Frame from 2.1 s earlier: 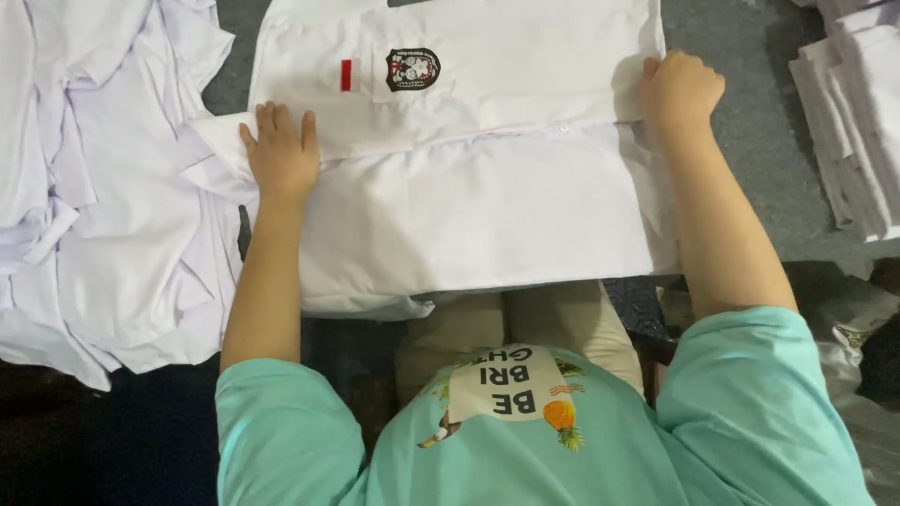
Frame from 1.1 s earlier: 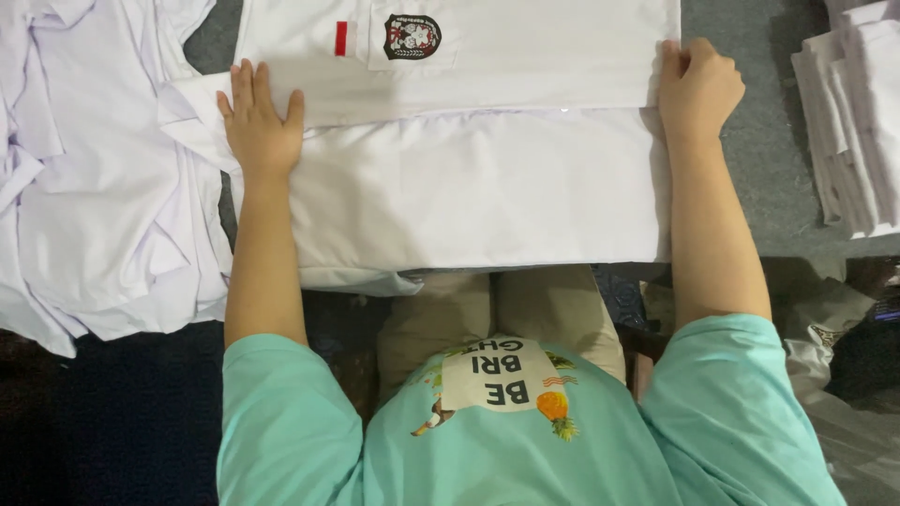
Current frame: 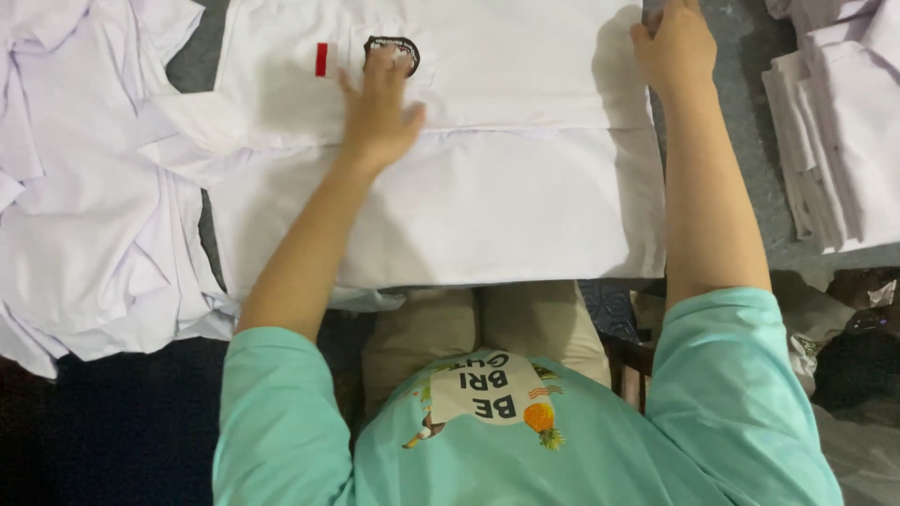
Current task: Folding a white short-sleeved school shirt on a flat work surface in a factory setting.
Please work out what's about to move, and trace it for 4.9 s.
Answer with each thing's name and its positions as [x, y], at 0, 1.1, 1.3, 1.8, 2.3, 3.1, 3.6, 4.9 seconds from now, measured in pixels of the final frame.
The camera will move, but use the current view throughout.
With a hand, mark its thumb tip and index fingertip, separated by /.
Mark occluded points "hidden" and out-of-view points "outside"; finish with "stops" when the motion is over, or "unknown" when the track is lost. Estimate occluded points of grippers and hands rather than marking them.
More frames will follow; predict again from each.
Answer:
left hand: [419, 109]/[408, 60] [505, 20]/outside [506, 21]/outside [562, 41]/[568, 9] [555, 60]/[569, 23] [589, 68]/[582, 20] [590, 69]/[583, 23] [549, 42]/[545, 9]
right hand: [643, 28]/[654, 23] [521, 27]/outside [569, 1]/outside [612, 7]/[609, 16] [566, 81]/[576, 86] [663, 33]/[677, 43] [661, 78]/[660, 83] [574, 9]/outside

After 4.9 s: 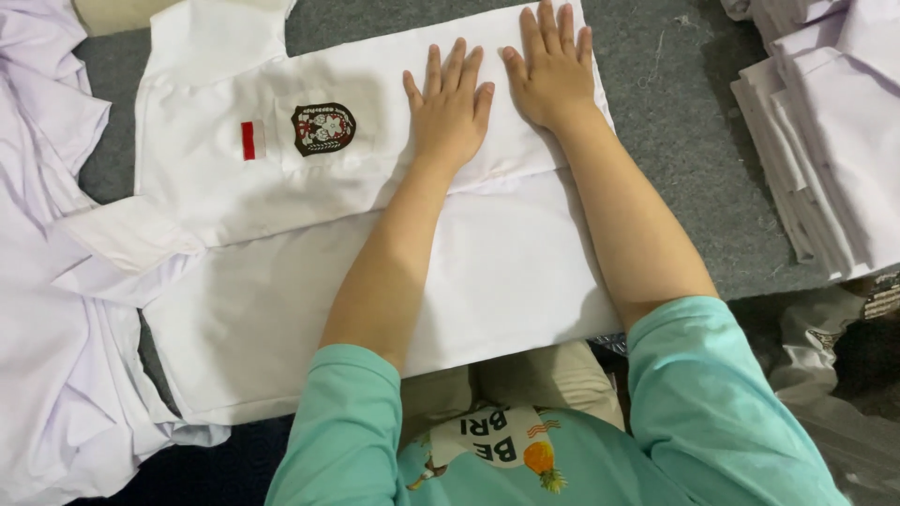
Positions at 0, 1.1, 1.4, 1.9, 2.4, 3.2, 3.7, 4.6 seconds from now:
left hand: [488, 86]/[479, 49] [419, 66]/[381, 33] [417, 65]/[382, 33] [328, 66]/[267, 64] [331, 65]/[268, 61] [352, 92]/[323, 66] [364, 94]/[346, 64] [316, 93]/[299, 71]
right hand: [509, 48]/[529, 10] [529, 34]/outside [525, 35]/outside [495, 54]/[523, 12] [499, 52]/[525, 12] [497, 55]/[525, 13] [418, 113]/[440, 69] [412, 73]/[427, 30]

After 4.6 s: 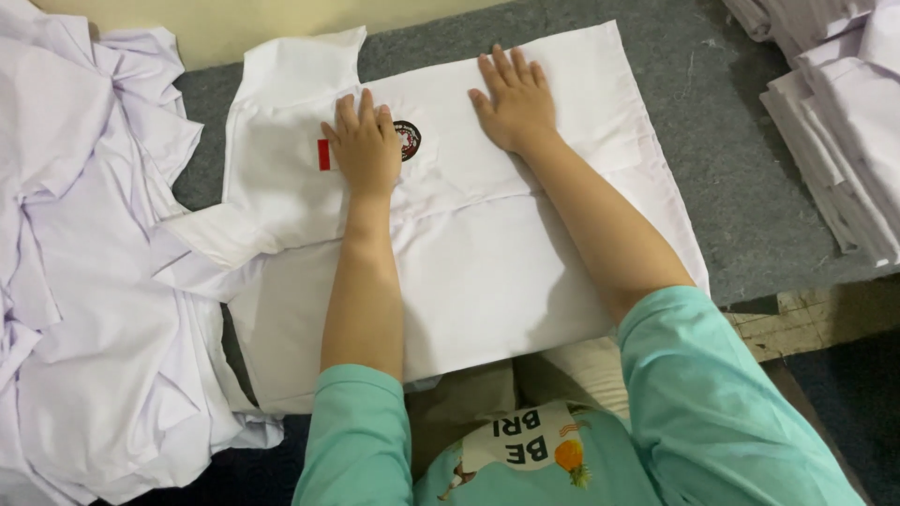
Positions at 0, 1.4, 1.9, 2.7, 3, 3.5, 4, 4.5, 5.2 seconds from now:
white short-sleeved school shirt with badge: [450, 211] [450, 211] [450, 211] [450, 211] [450, 211] [450, 211] [450, 211] [424, 215] [442, 202]
left hand: [382, 110]/[366, 92] [315, 116]/[262, 116] [287, 127]/[266, 114] [333, 175]/[294, 147] [334, 168]/[308, 142] [317, 155]/[267, 152] [327, 180]/[297, 151] [247, 239]/[230, 218] [265, 237]/[265, 224]
right hand: [472, 89]/[482, 55] [558, 59]/[579, 29] [555, 61]/[575, 32] [553, 64]/[575, 34] [555, 63]/[576, 34] [554, 62]/[574, 33] [553, 63]/[572, 34] [552, 64]/[573, 33] [285, 245]/[283, 238]

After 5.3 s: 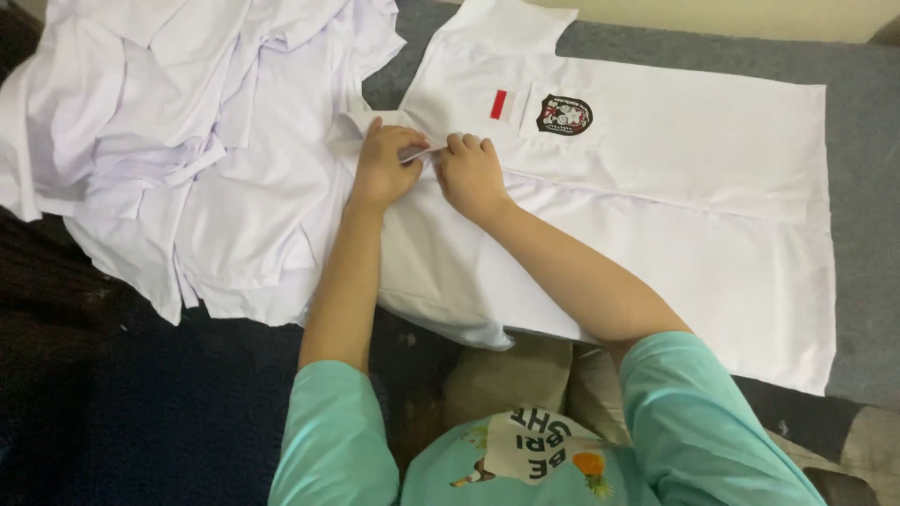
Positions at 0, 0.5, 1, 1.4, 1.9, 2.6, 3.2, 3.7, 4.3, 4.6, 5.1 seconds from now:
left hand: [421, 163]/[427, 147] [418, 139]/[432, 132] [424, 143]/[426, 132] [426, 142]/[428, 140] [434, 144]/[436, 143] [430, 158]/[428, 144] [429, 164]/[427, 150] [428, 165]/[424, 153] [428, 156]/[428, 148] stops
right hand: [442, 168]/[446, 163] [435, 172]/[443, 168] [434, 160]/[439, 156] [440, 149]/[444, 153] [442, 147]/[447, 153] [434, 150]/[441, 148] [435, 147]/[446, 153] stops

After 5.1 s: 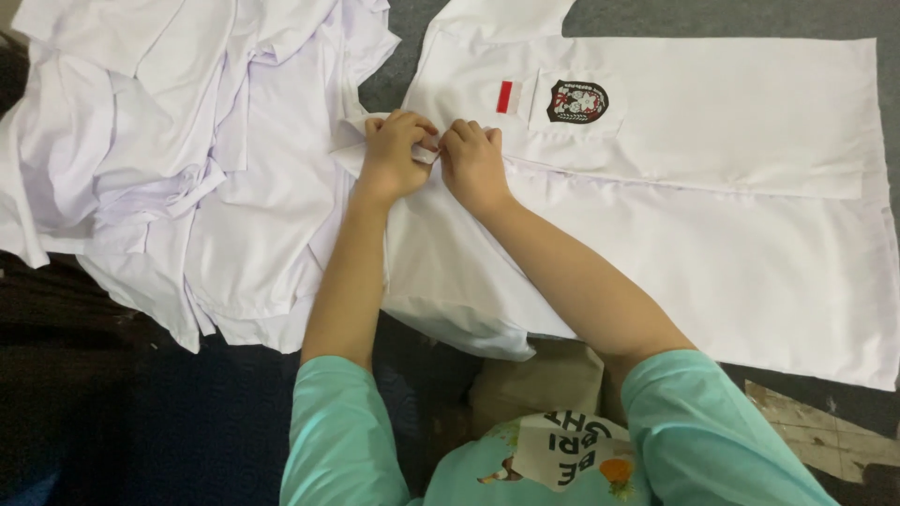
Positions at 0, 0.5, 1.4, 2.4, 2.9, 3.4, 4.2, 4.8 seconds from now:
left hand: [431, 160]/[433, 155] [423, 164]/[439, 150] [348, 144]/[391, 128] [394, 142]/[367, 148] [474, 166]/[484, 130] [487, 140]/[493, 133] [487, 151]/[491, 145] [497, 154]/[499, 142]
right hand: [445, 149]/[445, 152] [445, 147]/[447, 150] [471, 131]/[469, 134] [461, 173]/[463, 125] [507, 180]/[513, 180] [501, 167]/[501, 166] [505, 171]/[502, 163] [504, 163]/[507, 159]

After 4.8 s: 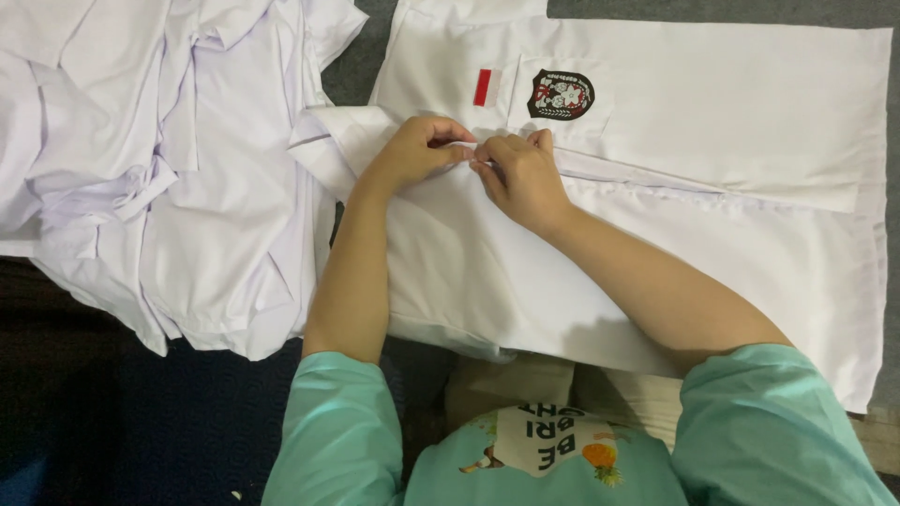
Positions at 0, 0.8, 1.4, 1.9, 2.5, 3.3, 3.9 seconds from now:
left hand: [471, 158]/[474, 143] [469, 163]/[473, 156] [471, 172]/[473, 162] [475, 167]/[475, 157] [466, 174]/[468, 156] [322, 87]/[281, 88] [327, 112]/[324, 97]
right hand: [478, 168]/[482, 164] [478, 169]/[486, 169] [478, 170]/[486, 167] [480, 165]/[484, 165] [480, 161]/[484, 162] [577, 81]/[596, 60] [486, 179]/[485, 180]

